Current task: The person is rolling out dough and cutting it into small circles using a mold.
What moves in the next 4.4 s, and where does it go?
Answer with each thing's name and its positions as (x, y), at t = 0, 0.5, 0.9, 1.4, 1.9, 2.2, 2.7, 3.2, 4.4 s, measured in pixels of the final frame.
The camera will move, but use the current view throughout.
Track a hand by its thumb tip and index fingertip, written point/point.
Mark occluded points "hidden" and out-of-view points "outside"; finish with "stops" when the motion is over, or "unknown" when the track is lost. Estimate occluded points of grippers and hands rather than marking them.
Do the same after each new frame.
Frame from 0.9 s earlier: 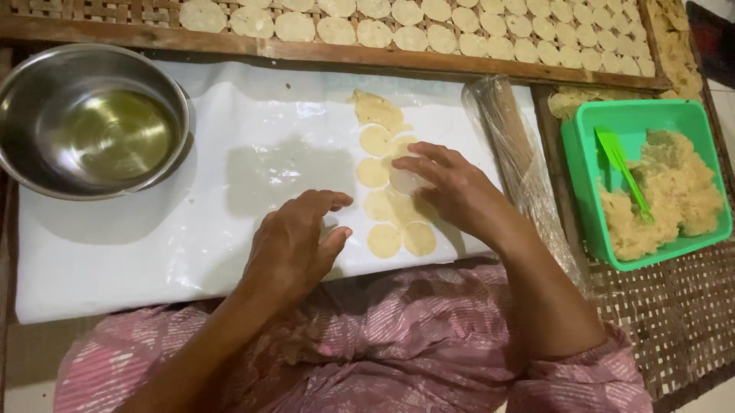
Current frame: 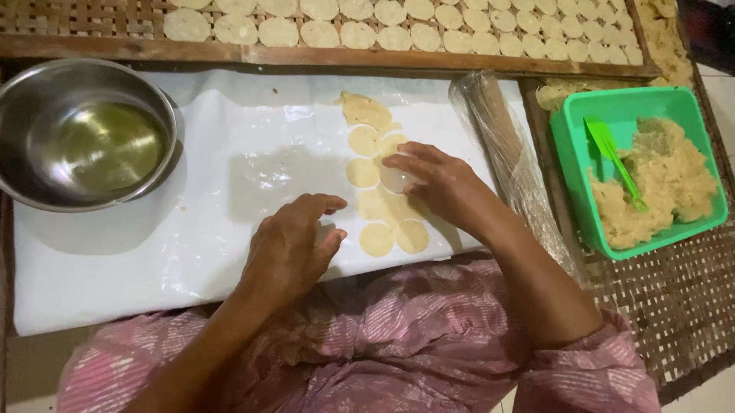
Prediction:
small translucent round mold: (397, 176) (462, 143) hidden hidden hidden hidden hidden (470, 149) (470, 149)
crumpled dough scrap: hidden (432, 171) (425, 172) (431, 183) (448, 150) (412, 109) (401, 104) stops
right hand: (409, 195)/(389, 162) (466, 155)/(461, 119) (450, 176)/(416, 157) (449, 184)/(441, 173) (456, 157)/(457, 145) (429, 105)/(423, 98) (422, 114)/(416, 109) (401, 166)/(377, 157) (404, 134)/(408, 124)

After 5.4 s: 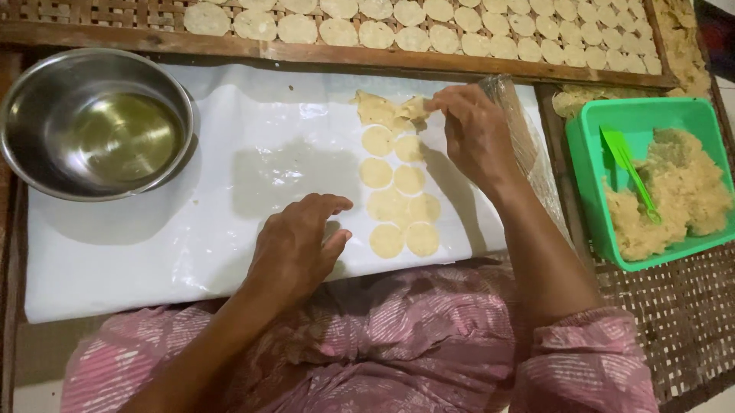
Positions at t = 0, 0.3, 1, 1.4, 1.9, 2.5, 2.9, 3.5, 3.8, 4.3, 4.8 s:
thin dough trimming: (405, 210) (405, 210) (405, 210) (405, 210) (409, 217) (410, 217) (406, 214) (420, 223) (447, 175) (421, 108) (424, 105)
left hand: (342, 239)/(342, 207) (355, 233)/(355, 197) (359, 234)/(362, 199) (361, 236)/(364, 200) (359, 234)/(362, 199) (359, 236)/(363, 202) (359, 236)/(362, 203) (359, 236)/(362, 203) (357, 236)/(360, 203) (342, 231)/(343, 197) (337, 229)/(338, 195)
right hand: (450, 117)/(430, 111) (418, 190)/(398, 186) (422, 199)/(411, 191) (419, 205)/(421, 209) (428, 215)/(426, 218) (420, 222)/(424, 209) (411, 220)/(408, 203) (432, 230)/(433, 222) (454, 184)/(459, 176) (434, 111)/(429, 106) (439, 102)/(432, 98)

